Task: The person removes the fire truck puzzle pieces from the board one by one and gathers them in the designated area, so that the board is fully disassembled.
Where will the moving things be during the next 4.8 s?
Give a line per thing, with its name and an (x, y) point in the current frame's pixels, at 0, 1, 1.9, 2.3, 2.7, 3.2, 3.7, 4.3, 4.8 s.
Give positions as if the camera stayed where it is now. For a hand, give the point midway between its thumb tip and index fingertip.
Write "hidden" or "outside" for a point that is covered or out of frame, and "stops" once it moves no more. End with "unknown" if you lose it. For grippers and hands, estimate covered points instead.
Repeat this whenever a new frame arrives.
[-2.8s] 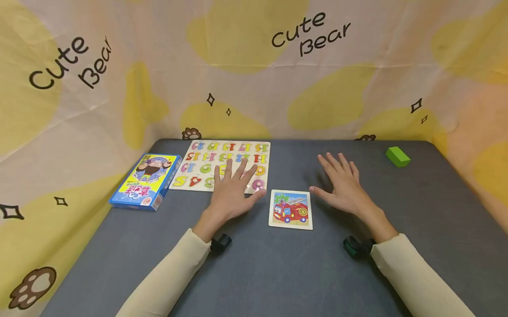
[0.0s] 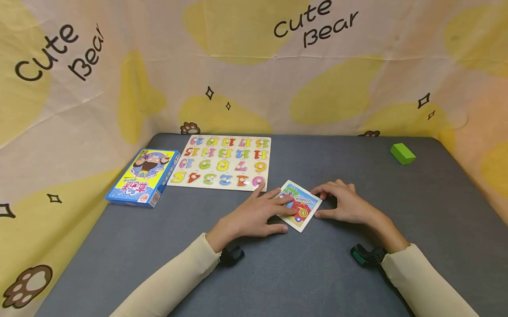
left hand: (290, 221) (295, 236) unknown
right hand: (310, 206) (291, 185) (281, 182) (281, 182) (280, 184) (282, 183) (292, 190) stops

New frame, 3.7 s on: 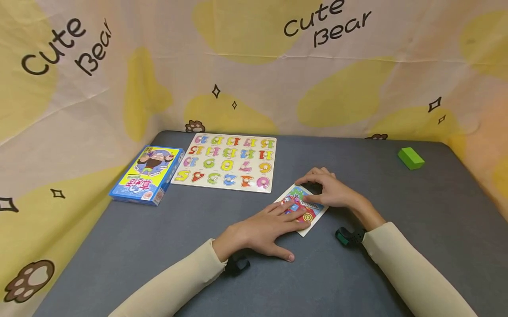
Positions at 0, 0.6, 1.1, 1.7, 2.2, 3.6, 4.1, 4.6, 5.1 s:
green and blue corner puzzle piece: (297, 192) (298, 192) (297, 191) (297, 190) (307, 173) (300, 156) stops
right hand: (297, 192) (297, 191) (294, 193) (292, 191) (304, 173) (299, 155) (298, 151) (302, 158) (309, 188)

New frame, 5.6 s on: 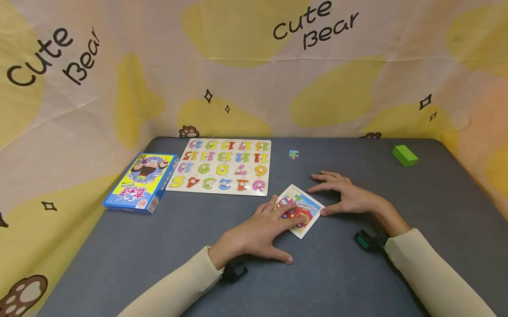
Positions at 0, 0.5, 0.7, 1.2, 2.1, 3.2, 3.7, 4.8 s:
light blue corner puzzle piece: (313, 207) (312, 200) stops
right hand: (312, 203) (315, 196) (315, 193) (315, 188) (297, 194) stops

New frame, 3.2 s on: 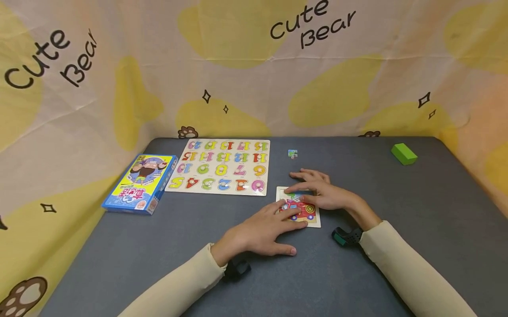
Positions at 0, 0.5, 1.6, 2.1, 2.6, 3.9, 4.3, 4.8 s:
blue puzzle piece with green tab: (297, 195) (297, 195) (296, 195) (297, 195) (297, 192) (303, 186) (310, 179) (312, 166)
right hand: (292, 196) (294, 195) (294, 196) (293, 196) (292, 195) (299, 188) (307, 179) (309, 166)

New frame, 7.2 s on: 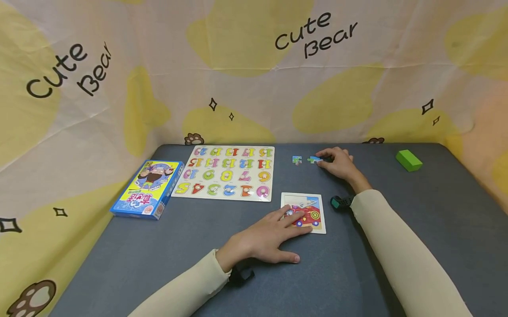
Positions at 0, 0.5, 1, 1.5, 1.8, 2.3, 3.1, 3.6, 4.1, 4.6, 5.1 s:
right hand: (315, 159) (316, 158) (319, 166) (308, 196) (311, 201) (308, 204) (309, 207) (309, 207) (309, 207) (309, 207) (308, 202)

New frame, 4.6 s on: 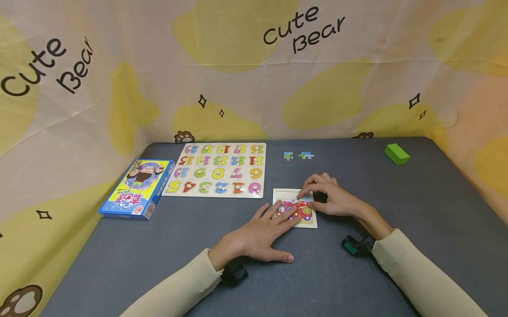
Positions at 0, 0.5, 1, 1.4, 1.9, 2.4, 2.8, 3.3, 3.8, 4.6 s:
light blue corner puzzle piece: (306, 198) (306, 195) (305, 196) (308, 192) (318, 183) (322, 173) (326, 165) (326, 159) stops
right hand: (301, 203) (300, 197) (301, 198) (305, 193) (314, 183) (320, 173) (323, 164) (323, 158) stops

